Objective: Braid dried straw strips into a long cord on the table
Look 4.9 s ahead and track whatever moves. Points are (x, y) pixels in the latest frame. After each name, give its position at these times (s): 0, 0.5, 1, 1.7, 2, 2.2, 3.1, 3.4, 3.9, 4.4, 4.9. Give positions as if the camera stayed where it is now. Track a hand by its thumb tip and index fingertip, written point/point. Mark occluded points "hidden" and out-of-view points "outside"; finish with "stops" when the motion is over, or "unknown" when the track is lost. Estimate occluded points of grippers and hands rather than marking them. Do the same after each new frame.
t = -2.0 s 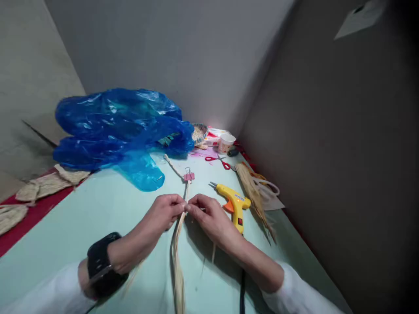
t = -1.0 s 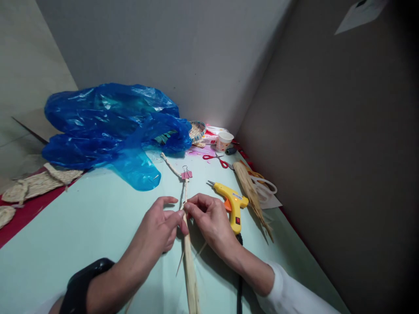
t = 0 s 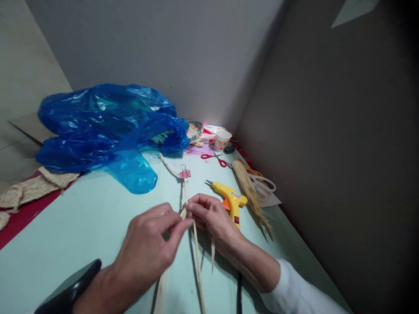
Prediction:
left hand: (190, 221)/(186, 231) (193, 205)/(190, 211) (189, 212)/(185, 217) (191, 207)/(186, 215) (188, 208)/(186, 215) (188, 209)/(187, 217) (186, 210)/(182, 214) (186, 209)/(182, 217) (187, 206)/(182, 216) (187, 203)/(183, 209) (185, 204)/(183, 209)
right hand: (186, 204)/(189, 212) (192, 203)/(192, 216) (201, 223)/(194, 219) (189, 230)/(186, 232) (188, 208)/(182, 212) (191, 208)/(186, 218) (190, 210)/(189, 229) (190, 211)/(189, 228) (189, 209)/(189, 224) (188, 208)/(190, 222) (187, 208)/(191, 221)

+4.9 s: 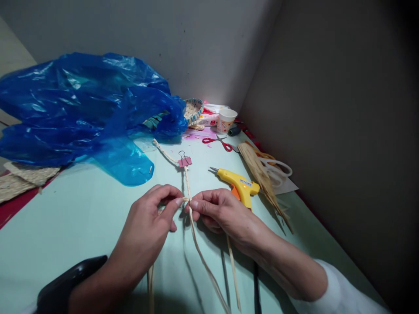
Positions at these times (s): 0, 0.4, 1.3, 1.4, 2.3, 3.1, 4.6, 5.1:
left hand: (185, 197)/(184, 203) (177, 191)/(174, 197) (170, 183)/(167, 182) (176, 190)/(175, 192) (182, 197)/(184, 203) (185, 200)/(182, 210) (189, 208)/(195, 210) (191, 202)/(187, 206)
right hand: (188, 202)/(194, 218) (184, 204)/(187, 221) (184, 207)/(184, 222) (184, 206)/(185, 223) (188, 205)/(193, 219) (186, 206)/(189, 219) (187, 208)/(178, 229) (192, 211)/(190, 228)

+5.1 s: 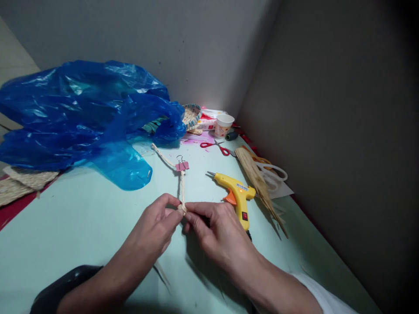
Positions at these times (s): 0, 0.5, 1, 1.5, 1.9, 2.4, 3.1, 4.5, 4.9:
braided straw cord: (183, 204) (183, 205) (183, 205) (181, 207) (179, 203) (177, 206) (173, 207) (178, 202) (182, 199)
left hand: (188, 207)/(184, 210) (188, 209)/(180, 222) (185, 208)/(178, 223) (187, 207)/(179, 218) (180, 208)/(181, 218) (181, 209)/(179, 217) (176, 209)/(169, 211) (176, 234)/(186, 229) (182, 220)/(184, 222)
right hand: (188, 215)/(186, 233) (191, 218)/(186, 211) (199, 216)/(199, 226) (182, 244)/(178, 247) (175, 234)/(174, 220) (181, 214)/(182, 225) (177, 206)/(176, 233) (177, 205)/(170, 223) (181, 206)/(185, 227)

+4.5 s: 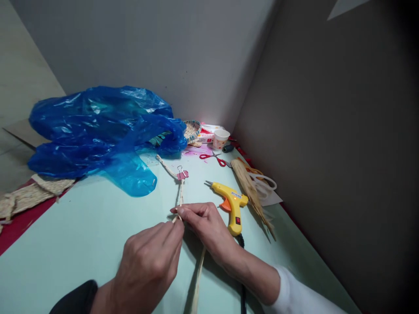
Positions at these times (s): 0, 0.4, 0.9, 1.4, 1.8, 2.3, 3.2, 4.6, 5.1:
braided straw cord: (181, 206) (184, 203) (187, 207) (185, 209) (184, 210) (182, 210) (185, 211) (174, 215) (175, 212)
wide dried straw husk: (249, 190) (249, 190) (249, 190) (249, 190) (249, 190) (249, 190) (249, 190) (208, 245) (205, 250)
left hand: (179, 233)/(187, 229) (184, 220)/(186, 222) (196, 210)/(189, 209) (189, 213)/(184, 223) (189, 214)/(186, 222) (186, 217)/(182, 216) (191, 220)/(182, 227) (185, 225)/(192, 225) (184, 214)/(178, 227)
right hand: (180, 209)/(174, 224) (183, 209)/(187, 227) (190, 211)/(186, 210) (196, 220)/(196, 227) (178, 259)/(173, 254) (187, 223)/(185, 219) (191, 228)/(193, 232) (200, 238)/(198, 219) (204, 236)/(197, 222)

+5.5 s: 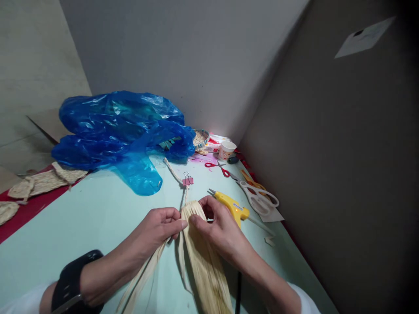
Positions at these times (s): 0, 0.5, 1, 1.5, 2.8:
wide dried straw husk: (206, 260) (197, 260) (185, 258) (177, 263) (209, 279)
left hand: (188, 222)/(179, 230) (188, 224)/(179, 230) (192, 222)/(193, 234) (191, 224)/(185, 232) (188, 228)/(180, 233)
right hand: (193, 216)/(196, 215) (194, 214)/(198, 206) (195, 204)/(188, 203) (193, 212)/(198, 217) (188, 232)/(190, 221)

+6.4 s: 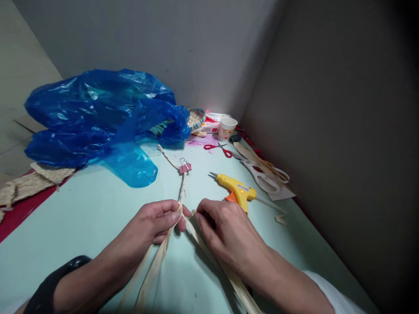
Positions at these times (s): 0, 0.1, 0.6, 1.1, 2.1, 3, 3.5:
left hand: (186, 210)/(187, 223) (186, 210)/(187, 220) (188, 212)/(185, 210) (185, 212)/(181, 218) (182, 213)/(179, 227) (183, 209)/(180, 223) (181, 208)/(183, 209)
right hand: (199, 216)/(199, 226) (197, 216)/(201, 228) (190, 215)/(186, 230) (190, 222)/(188, 229) (194, 239)/(180, 237) (187, 220)/(186, 219) (188, 219)/(183, 225)

